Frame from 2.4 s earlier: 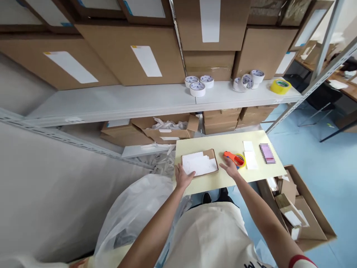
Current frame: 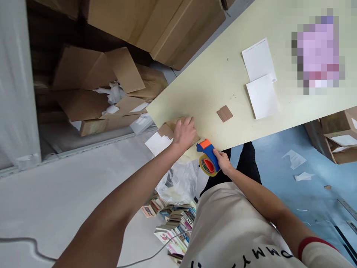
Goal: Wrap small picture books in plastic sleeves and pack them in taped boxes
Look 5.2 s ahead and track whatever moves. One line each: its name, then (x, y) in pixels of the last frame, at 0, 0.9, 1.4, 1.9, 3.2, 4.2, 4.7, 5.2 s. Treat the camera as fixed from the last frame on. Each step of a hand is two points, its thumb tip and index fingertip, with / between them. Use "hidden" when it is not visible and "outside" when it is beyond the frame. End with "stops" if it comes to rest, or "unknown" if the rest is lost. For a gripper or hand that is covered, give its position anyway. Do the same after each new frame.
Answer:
flat cardboard parcel: (170, 140) (178, 145) (185, 140) (187, 139) (174, 128) (186, 137) (186, 138) (180, 140)
blue and orange tape dispenser: (208, 158) (208, 135) (206, 119) (224, 138) (226, 148) (215, 123) (221, 128) (227, 133)
left hand: (196, 130)/(197, 134) (189, 133)/(185, 119) (187, 116)/(181, 102) (187, 116)/(178, 101) (176, 119)/(166, 106) (186, 127)/(165, 107) (179, 128)/(154, 118) (196, 136)/(181, 119)
right hand: (213, 148)/(208, 157) (209, 121)/(206, 129) (202, 113)/(204, 104) (230, 145)/(221, 122) (230, 152)/(224, 130) (224, 128)/(210, 111) unknown

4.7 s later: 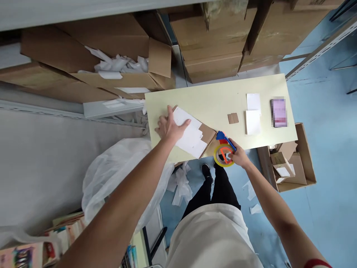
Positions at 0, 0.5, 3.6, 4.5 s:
flat cardboard parcel: (189, 132) (186, 132) (185, 132) (195, 129)
blue and orange tape dispenser: (221, 134) (225, 139) outside outside
left hand: (188, 122)/(168, 105) (203, 131)/(194, 114) (164, 147)/(166, 141) (175, 132)/(168, 124)

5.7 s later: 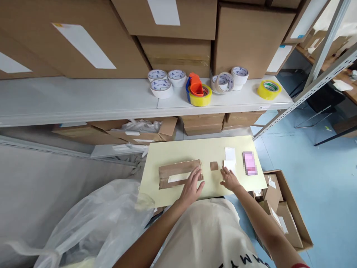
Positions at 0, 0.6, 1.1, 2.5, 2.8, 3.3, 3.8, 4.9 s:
white adhesive label: (230, 167) (230, 167) (228, 169) (211, 159) (215, 166) (192, 175) (181, 190) (172, 197)
left hand: (202, 181)/(203, 170) (221, 189)/(222, 185) (223, 167)/(224, 170) (212, 149)/(212, 152) (206, 166)/(208, 164) (178, 204)/(183, 198) (161, 225)/(169, 216) (170, 219)/(172, 220)
right hand: (221, 183)/(219, 170) (235, 176)/(231, 177) (226, 171)/(227, 162) (224, 170)/(232, 156) (218, 168)/(223, 158) (180, 208)/(171, 203) (174, 219)/(166, 216) (167, 223)/(169, 218)

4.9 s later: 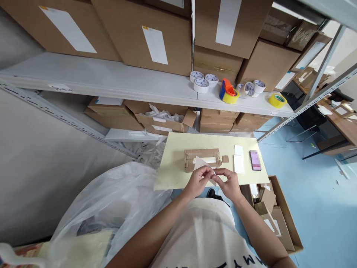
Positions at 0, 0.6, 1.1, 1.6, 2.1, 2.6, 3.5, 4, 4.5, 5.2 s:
white adhesive label: (204, 167) (222, 154) (236, 156) (236, 157) (224, 151) (222, 152) (197, 153) (204, 163) (203, 159) (202, 160)
white label backing paper: hidden hidden (228, 159) (217, 157) (195, 158) (163, 129) hidden hidden hidden hidden
left hand: (216, 172)/(213, 176) (227, 160)/(223, 166) (227, 157)/(220, 162) (214, 155)/(207, 161) (182, 158)/(177, 164) (154, 131)/(155, 132) (190, 158)/(192, 160) (194, 162)/(192, 171) (192, 159)/(192, 166) (197, 163)/(198, 155)
right hand: (212, 175)/(211, 174) (227, 161)/(225, 164) (245, 154)/(243, 159) (248, 156)/(247, 160) (239, 153)/(238, 156) (225, 156)/(224, 160) (200, 155)/(200, 155) (213, 161)/(213, 165) (210, 157)/(209, 160) (206, 162)/(206, 155)

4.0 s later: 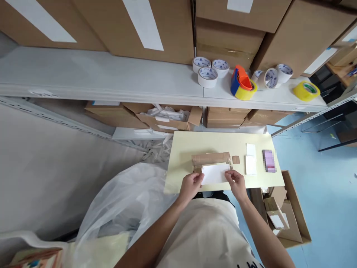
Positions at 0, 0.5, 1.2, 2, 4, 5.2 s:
flat cardboard parcel: (212, 164) (212, 164) (212, 164) (212, 166) (320, 184) hidden
white adhesive label: (215, 173) (213, 165) (212, 166) (213, 167) (320, 186) hidden
left hand: (204, 173)/(202, 182) (201, 165)/(201, 173) (207, 170)/(208, 161) (203, 186)/(206, 169) (311, 175)/(299, 162) (250, 175)/(240, 166)
right hand: (226, 172)/(225, 175) (221, 164)/(220, 166) (217, 170)/(216, 160) (220, 180)/(223, 166) (343, 198)/(341, 196) (291, 169)/(291, 162)

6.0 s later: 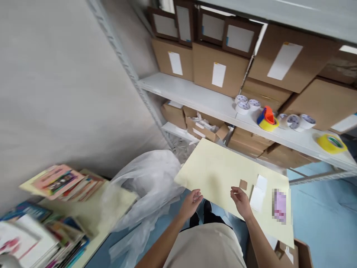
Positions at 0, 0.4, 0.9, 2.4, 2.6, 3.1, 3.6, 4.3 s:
small pink picture book: (57, 181) (57, 181) (57, 181) (59, 190) (61, 192) (68, 214) (133, 206) (214, 174)
left hand: (203, 196)/(201, 193) (187, 200)/(186, 196) (90, 249)/(90, 244) (53, 197)/(62, 202) (54, 200)/(64, 205) (41, 249)/(66, 234) (114, 227)/(127, 217) (204, 180)/(202, 181)
right hand: (230, 192)/(230, 190) (208, 182)/(208, 181) (138, 214)/(136, 209) (79, 189)/(81, 187) (78, 189)/(80, 186) (77, 221)/(90, 210) (143, 195)/(154, 182) (226, 166)/(224, 164)

